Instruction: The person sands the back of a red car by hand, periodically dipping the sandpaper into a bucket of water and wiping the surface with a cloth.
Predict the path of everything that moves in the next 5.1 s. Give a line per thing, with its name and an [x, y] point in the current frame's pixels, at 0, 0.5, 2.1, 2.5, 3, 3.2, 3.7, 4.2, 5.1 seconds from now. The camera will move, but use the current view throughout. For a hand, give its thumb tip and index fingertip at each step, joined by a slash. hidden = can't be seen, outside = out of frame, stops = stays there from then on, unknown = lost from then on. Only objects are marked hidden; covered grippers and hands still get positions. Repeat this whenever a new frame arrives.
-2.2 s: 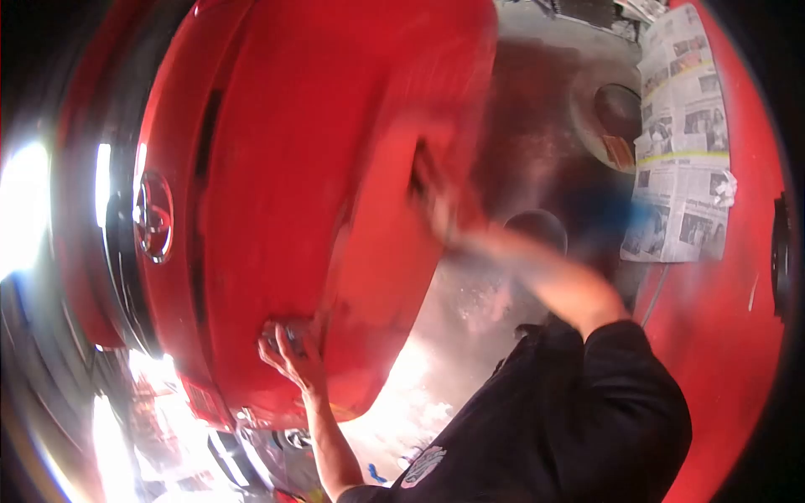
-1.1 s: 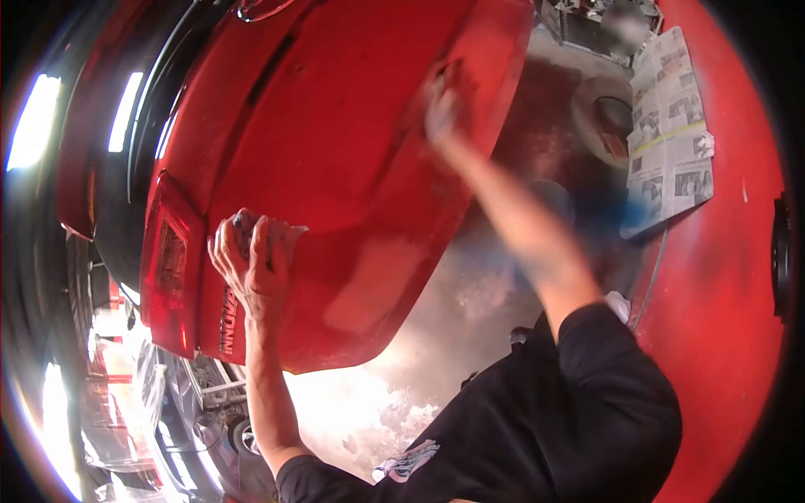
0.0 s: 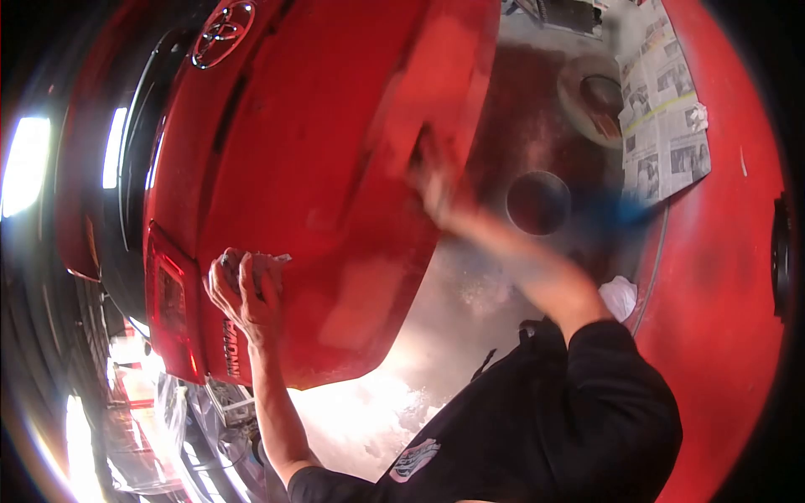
sanding block with sandpaper: [424, 147] [450, 94] [432, 214] [447, 162] [427, 223] [460, 140] [421, 232] [505, 132] [470, 61]
left hand: [258, 273]/[247, 254] [260, 269]/[247, 252] [263, 267]/[248, 252] [264, 267]/[249, 253] [264, 267]/[249, 252] [267, 267]/[251, 252] [267, 269]/[252, 254] [264, 267]/[251, 253] [270, 257]/[254, 245]
right hand: [420, 171]/[421, 143] [454, 117]/[443, 96] [415, 233]/[423, 206] [431, 181]/[445, 151] [413, 235]/[433, 204] [449, 176]/[442, 156] [400, 267]/[415, 230] [500, 148]/[511, 126] [469, 76]/[472, 59]

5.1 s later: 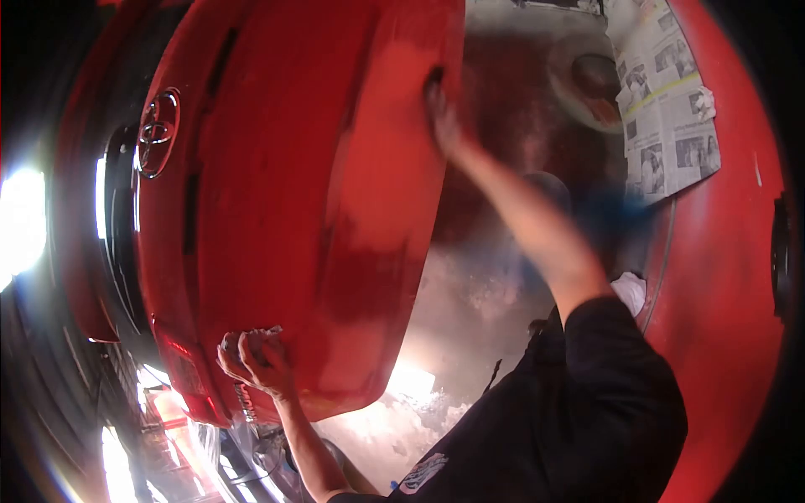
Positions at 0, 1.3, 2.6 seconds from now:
sanding block with sandpaper: [434, 88] [408, 75] [386, 54]
right hand: [434, 108]/[437, 84] [410, 103]/[418, 75] [413, 63]/[388, 46]

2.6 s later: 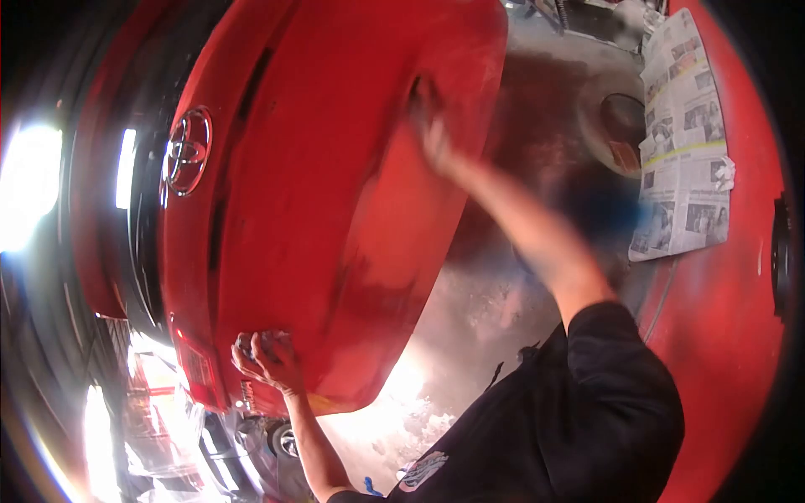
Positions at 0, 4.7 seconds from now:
sanding block with sandpaper: [420, 97] [366, 355]
crumpled grey cloth: [264, 345] [260, 382]
left hand: [273, 341]/[254, 335] [264, 379]/[253, 378]
right hand: [445, 110]/[423, 90] [363, 351]/[372, 336]

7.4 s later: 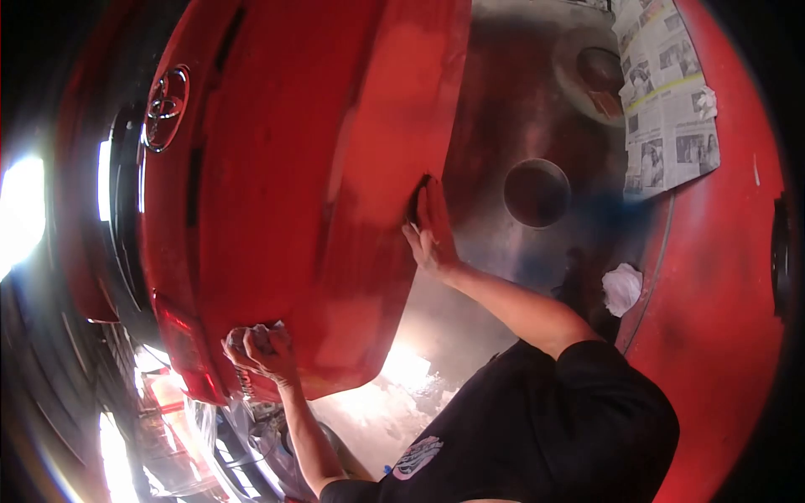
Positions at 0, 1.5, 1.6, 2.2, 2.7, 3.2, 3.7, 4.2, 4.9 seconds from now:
sanding block with sandpaper: [418, 202] [370, 99] [378, 56] [346, 190] [389, 119] [567, 140] [620, 154] [549, 174] [558, 200]
crumpled grey cloth: [260, 338] [255, 338] [254, 338] [254, 339] [268, 317] [299, 281] [334, 242] [372, 201] [366, 273]
left hand: [268, 333]/[246, 332] [269, 329]/[246, 331] [269, 328]/[246, 330] [266, 330]/[244, 332] [287, 308]/[266, 308] [363, 82]/[361, 60] outside [397, 203]/[409, 183] [397, 280]/[404, 259]
right hand: [411, 191]/[419, 160] [385, 104]/[366, 96] [375, 77]/[362, 62] [378, 153]/[351, 144] [396, 140]/[384, 113] [573, 144]/[565, 135] [631, 162]/[624, 166] [560, 178]/[556, 181] [565, 194]/[555, 191]

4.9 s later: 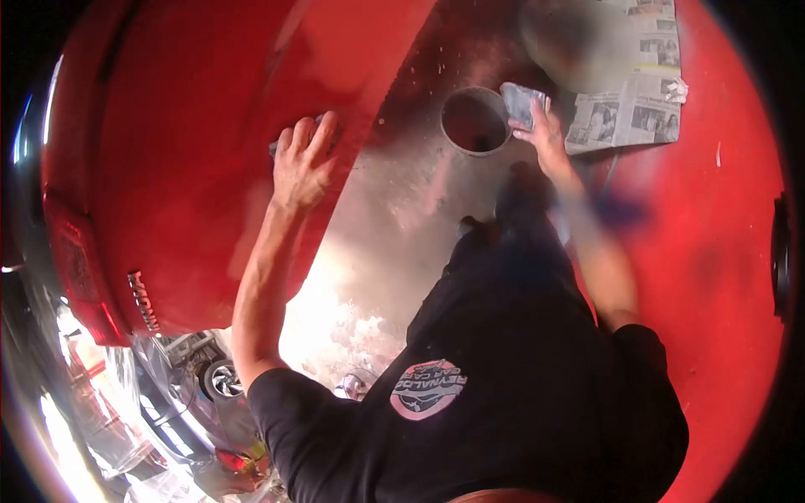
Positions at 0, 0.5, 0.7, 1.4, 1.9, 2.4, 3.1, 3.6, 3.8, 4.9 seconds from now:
sanding block with sandpaper: [523, 106] [526, 84] [528, 85] [520, 91] hidden hidden hidden hidden hidden [493, 114]
crumpled grey cloth: [299, 143] [469, 84] [478, 100] [490, 143] hidden hidden hidden hidden hidden hidden
left hand: [335, 155]/[349, 129] [482, 85]/[478, 81] [489, 97]/[488, 103] [491, 133]/[490, 138] [475, 135]/[470, 136] [481, 139]/[475, 140] [476, 128]/[479, 136] [492, 120]/[488, 110] [488, 119]/[479, 110] [470, 136]/[468, 136]
right hand: [535, 99]/[520, 99] [534, 73]/[525, 80] [533, 77]/[526, 85] [523, 92]/[520, 92] [498, 124]/[501, 114] [498, 118]/[496, 114] [499, 119]/[503, 112] [493, 114]/[495, 112] stops

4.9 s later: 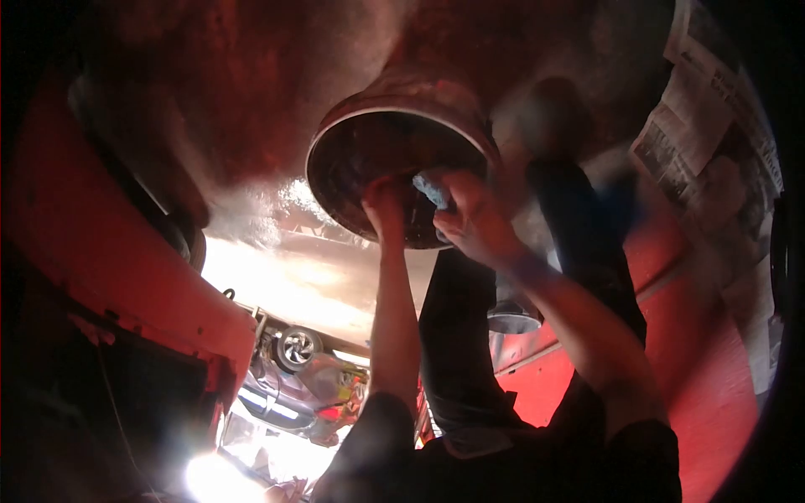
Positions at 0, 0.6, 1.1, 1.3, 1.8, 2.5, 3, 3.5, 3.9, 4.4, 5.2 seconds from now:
sanding block with sandpaper: [433, 190] [435, 179] [436, 174] [433, 181] [447, 175] hidden hidden hidden hidden hidden hidden
folded dark brown sandpaper: hidden hidden hidden hidden [404, 144] [390, 176] [407, 175] [419, 174] [414, 156] [381, 199] [398, 208]
left hand: [402, 181]/[400, 175] [423, 144]/[420, 140] [427, 136]/[423, 130] [429, 130]/[426, 123] [415, 162]/[417, 147] [390, 195]/[398, 182] [383, 112]/[389, 109] [419, 119]/[418, 113] [387, 149]/[391, 133] [342, 201]/[361, 165] [360, 188]/[384, 159]
right hand: [434, 221]/[431, 183] [438, 218]/[434, 178] [439, 206]/[437, 170] [438, 211]/[435, 176] [449, 201]/[448, 162] [426, 220]/[419, 185] [444, 212]/[442, 186] [441, 213]/[438, 187] [447, 199]/[444, 167] [433, 203]/[433, 169] [424, 208]/[423, 191]

